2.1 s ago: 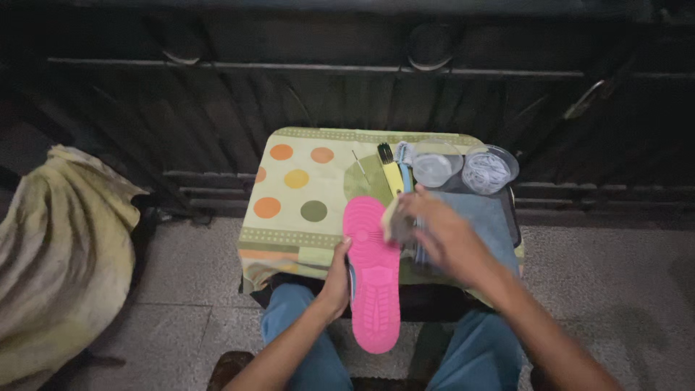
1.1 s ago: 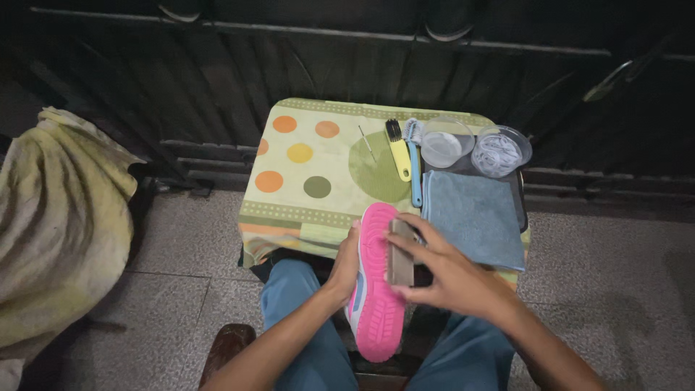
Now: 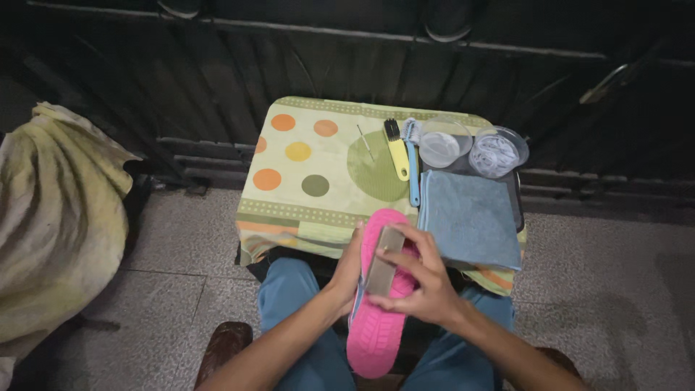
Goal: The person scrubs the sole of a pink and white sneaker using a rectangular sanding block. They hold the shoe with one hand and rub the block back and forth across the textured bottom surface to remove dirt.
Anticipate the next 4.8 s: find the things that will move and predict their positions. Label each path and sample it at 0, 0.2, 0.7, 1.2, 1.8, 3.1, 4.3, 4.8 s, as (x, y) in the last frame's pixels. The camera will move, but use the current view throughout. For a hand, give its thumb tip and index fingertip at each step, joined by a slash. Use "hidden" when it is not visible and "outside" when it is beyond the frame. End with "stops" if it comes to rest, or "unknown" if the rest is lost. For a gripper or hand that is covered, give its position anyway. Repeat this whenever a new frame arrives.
pink and white sneaker: (378, 295) (391, 282) (380, 281) (383, 293) (384, 295) (385, 298) (390, 292) (386, 298)
brown rectangular scrubbing block: (384, 262) (409, 233) (401, 224) (382, 257) (397, 233) (391, 247) (420, 212) (391, 257)
left hand: (360, 223)/(397, 229) (373, 215)/(392, 226) (370, 208)/(393, 222) (365, 230)/(395, 235) (373, 231)/(399, 227) (387, 230)/(400, 252) (387, 225)/(407, 243) (383, 233)/(400, 247)
right hand: (369, 299)/(380, 251) (391, 259)/(415, 221) (388, 258)/(397, 206) (372, 295)/(369, 244) (384, 268)/(392, 223) (379, 287)/(379, 232) (398, 242)/(415, 201) (379, 292)/(382, 241)

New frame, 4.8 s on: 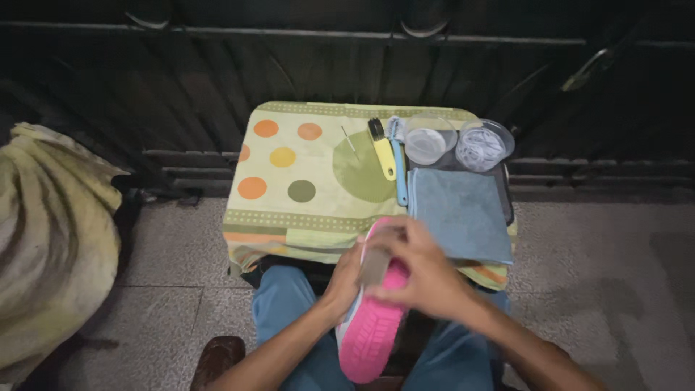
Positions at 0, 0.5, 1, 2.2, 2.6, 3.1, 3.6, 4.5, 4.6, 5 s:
pink and white sneaker: (376, 302) (369, 290) (370, 288) (376, 292) (380, 298) (372, 314) (372, 314) (377, 313) (375, 314) (382, 307)
brown rectangular scrubbing block: (377, 261) (395, 242) (409, 241) (401, 250) (410, 240) (392, 264) (386, 280) (401, 251) (386, 278) (410, 241)
left hand: (368, 236)/(388, 249) (352, 230)/(378, 232) (349, 227)/(374, 229) (358, 231)/(379, 242) (365, 238)/(389, 243) (378, 246)/(398, 259) (384, 243)/(398, 266) (387, 240)/(399, 261) (377, 246)/(399, 258) (379, 243)/(392, 259)
right hand: (367, 297)/(366, 246) (376, 275)/(392, 231) (394, 270)/(403, 232) (384, 280)/(397, 241) (392, 268)/(406, 233) (381, 300)/(382, 258) (370, 320)/(379, 280) (381, 283)/(398, 244) (372, 315)/(374, 266) (394, 263)/(410, 224)

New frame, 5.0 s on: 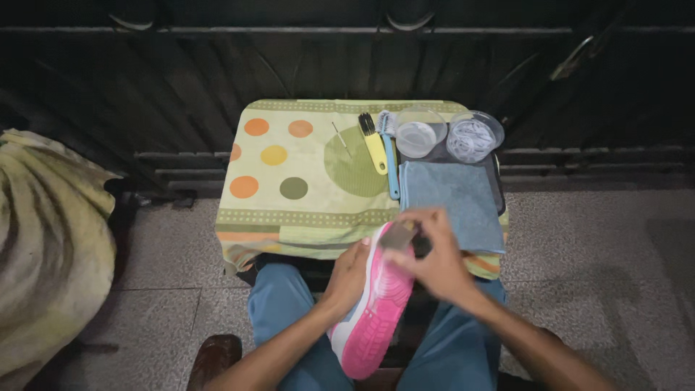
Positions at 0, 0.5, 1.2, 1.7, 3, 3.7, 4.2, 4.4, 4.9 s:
pink and white sneaker: (375, 300) (372, 300) (357, 283) (351, 275) (346, 266) (342, 258) (341, 256) (342, 256) hidden
brown rectangular scrubbing block: (400, 234) (391, 251) (397, 246) (391, 263) (415, 125) stops
left hand: (370, 237)/(384, 253) (365, 240)/(379, 249) (348, 219)/(364, 235) (335, 214)/(360, 232) (324, 203)/(365, 211) (274, 245)/(306, 249) (280, 243)/(309, 245) (282, 241)/(310, 242) unknown
right hand: (385, 256)/(399, 217) (373, 285)/(385, 236) (382, 279)/(393, 232) (381, 302)/(381, 255) (403, 134)/(417, 116) (407, 135)/(408, 118) (409, 139)/(408, 123) stops

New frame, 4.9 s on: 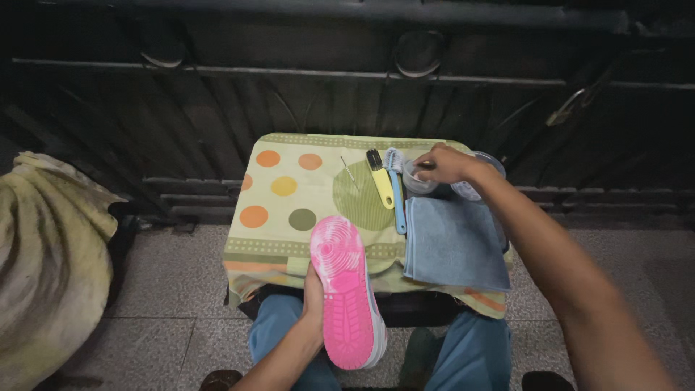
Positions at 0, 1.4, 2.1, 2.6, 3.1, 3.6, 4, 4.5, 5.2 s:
pink and white sneaker: hidden hidden (375, 314) (374, 331) (391, 345) (377, 325) (374, 317) (369, 312) (369, 309)
brown rectangular scrubbing block: (425, 166) (431, 157) (386, 250) (391, 280) (408, 269) (374, 326) (388, 278) (367, 345) (382, 312)
right hand: (415, 176)/(412, 165) (439, 169)/(442, 149) (382, 287)/(379, 242) (387, 321)/(385, 271) (399, 304)/(403, 259) (372, 371)/(359, 322) (380, 323)/(384, 274) outside/(353, 341) (370, 354)/(373, 303)

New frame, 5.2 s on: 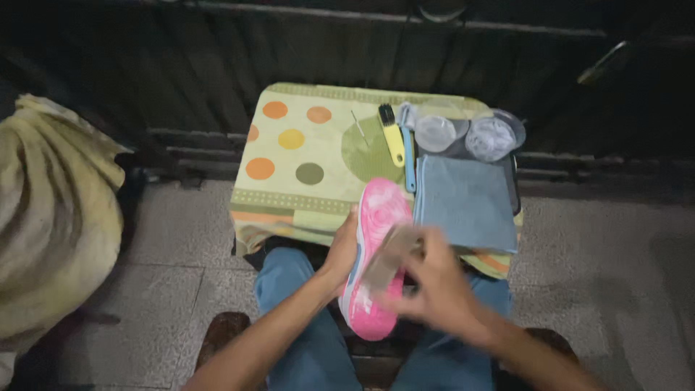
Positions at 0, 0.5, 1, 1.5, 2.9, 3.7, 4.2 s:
pink and white sneaker: (376, 258) (377, 261) (373, 252) (361, 239) (366, 251) (368, 257) (369, 268)
brown rectangular scrubbing block: (390, 258) (360, 313) (398, 253) (402, 258) (387, 279) (425, 227) (401, 264)
left hand: (354, 209)/(377, 209) (357, 208)/(381, 216) (350, 201)/(376, 205) (330, 192)/(361, 203) (339, 203)/(360, 201) (351, 204)/(364, 200) (360, 210)/(373, 219)
right hand: (376, 297)/(382, 249) (351, 357)/(348, 311) (379, 294)/(390, 247) (385, 296)/(394, 256) (379, 320)/(377, 275) (405, 260)/(419, 219) (392, 306)/(395, 259)

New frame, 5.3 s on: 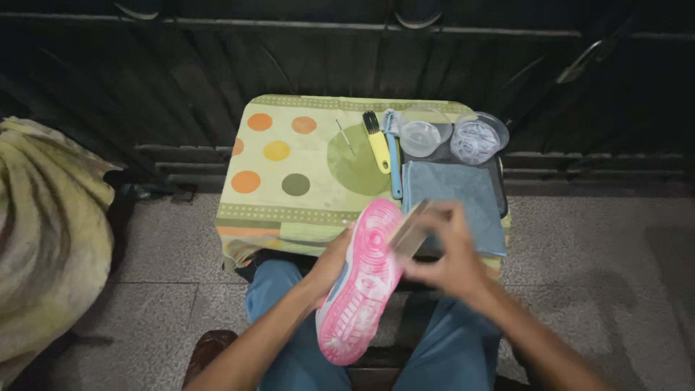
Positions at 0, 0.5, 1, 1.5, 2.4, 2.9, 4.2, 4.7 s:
pink and white sneaker: (361, 281) (359, 275) (361, 266) (362, 259) (366, 269) (372, 249) (372, 266) (366, 277)
brown rectangular scrubbing block: (413, 229) (400, 246) (392, 255) (399, 235) (401, 237) (393, 226) (412, 220) (396, 245)
left hand: (359, 223)/(378, 232) (340, 224)/(349, 221) (336, 220)/(351, 231) (332, 227)/(339, 218) (340, 235)/(348, 226) (341, 216)/(350, 208) (350, 220)/(361, 216) (346, 225)/(361, 227)
right hand: (399, 265)/(411, 221) (385, 279)/(392, 232) (377, 290)/(389, 245) (386, 259)/(404, 221) (390, 259)/(406, 222) (382, 248)/(394, 210) (394, 247)/(409, 204) (380, 278)/(391, 230)

